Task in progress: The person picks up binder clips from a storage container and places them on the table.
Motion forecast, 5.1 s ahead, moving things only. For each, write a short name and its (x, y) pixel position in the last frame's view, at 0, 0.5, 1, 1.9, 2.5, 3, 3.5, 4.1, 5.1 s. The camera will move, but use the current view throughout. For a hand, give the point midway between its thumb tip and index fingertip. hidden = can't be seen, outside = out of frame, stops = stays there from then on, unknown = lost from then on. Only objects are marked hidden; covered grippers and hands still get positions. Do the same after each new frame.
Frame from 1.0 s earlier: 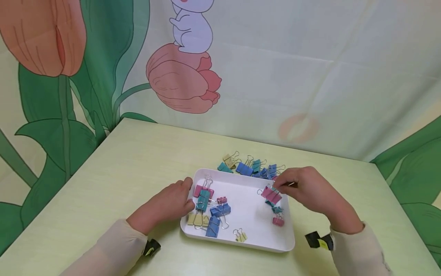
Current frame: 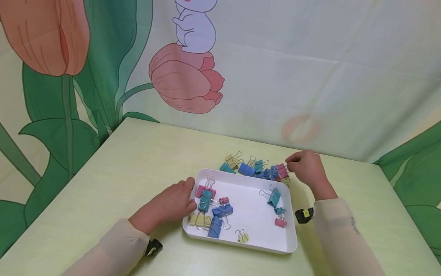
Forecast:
small yellow binder clip: (243, 238) (243, 238) (243, 238) (243, 238) (243, 238) (242, 239) (244, 239) (246, 236) (256, 167)
right hand: (275, 160) (273, 162) (274, 162) (252, 192) (235, 222) (231, 225) (233, 227) (236, 223) (249, 162)

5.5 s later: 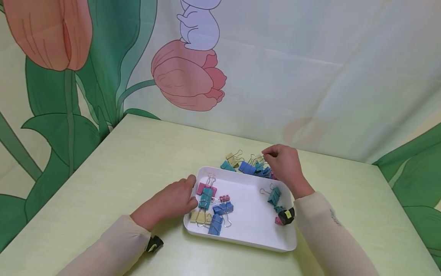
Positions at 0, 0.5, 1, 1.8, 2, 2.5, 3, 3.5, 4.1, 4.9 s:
small yellow binder clip: (259, 159) (262, 162) (265, 168) stops
small pink binder clip: (278, 221) (278, 221) (278, 221) (278, 221) (278, 221) (278, 221) (278, 221) (281, 222) (278, 227) (275, 234)
right hand: (254, 153) (254, 155) (258, 157) (261, 182) (263, 188) (266, 198) (266, 204) (268, 210) (265, 213) (261, 221)

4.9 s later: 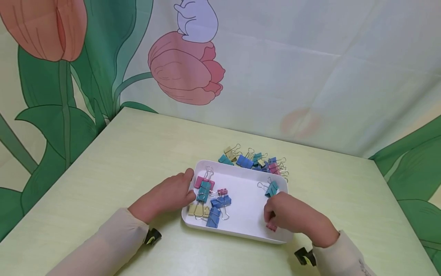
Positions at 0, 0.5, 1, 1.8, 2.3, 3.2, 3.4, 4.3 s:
small pink binder clip: (271, 226) (263, 210) (267, 172) (278, 163) (276, 167) hidden hidden (284, 173)
right hand: (258, 214) (254, 202) (263, 169) (272, 158) (265, 162) (260, 164) (261, 164) (261, 198)

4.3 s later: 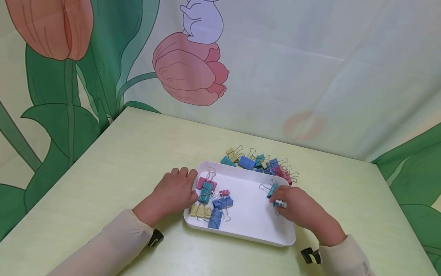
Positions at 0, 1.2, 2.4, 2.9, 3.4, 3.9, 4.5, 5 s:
small teal binder clip: (278, 204) hidden (265, 202) (268, 181) (279, 163) (282, 158) (281, 165) hidden
right hand: (263, 199) (263, 203) (257, 197) (262, 180) (270, 161) (272, 154) (271, 158) (268, 158)

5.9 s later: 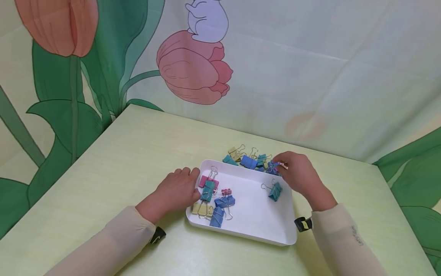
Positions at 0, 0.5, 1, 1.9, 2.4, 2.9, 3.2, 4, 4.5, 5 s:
large teal binder clip: (276, 192) (276, 192) (275, 196) (265, 195) (264, 179) (269, 180) (271, 179) (269, 150) (262, 156) (260, 161)
right hand: (264, 163) (259, 177) (261, 182) (259, 185) (268, 175) (275, 181) (277, 179) (270, 150) (261, 150) (257, 153)

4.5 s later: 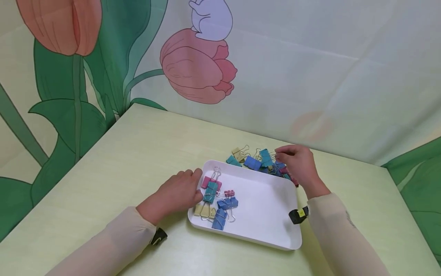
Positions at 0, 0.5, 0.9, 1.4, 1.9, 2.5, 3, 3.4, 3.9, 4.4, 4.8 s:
large teal binder clip: (266, 157) (264, 163) (252, 167) (252, 167) (252, 167) (252, 167) (252, 167) (252, 167) (252, 167) hidden hidden
small pink binder clip: (229, 193) (229, 193) (229, 193) (229, 193) (229, 193) (229, 193) (229, 193) (231, 191) (231, 184) (232, 177) (236, 176)
large blue binder clip: (227, 203) (227, 203) (227, 203) (227, 203) (227, 203) (227, 203) (227, 203) (227, 203) (231, 201) (234, 191) (236, 186)
right hand: (265, 151) (261, 154) (262, 153) (260, 156) (248, 164) (227, 178) (220, 188) (219, 191) (224, 186) (227, 176) (231, 173)

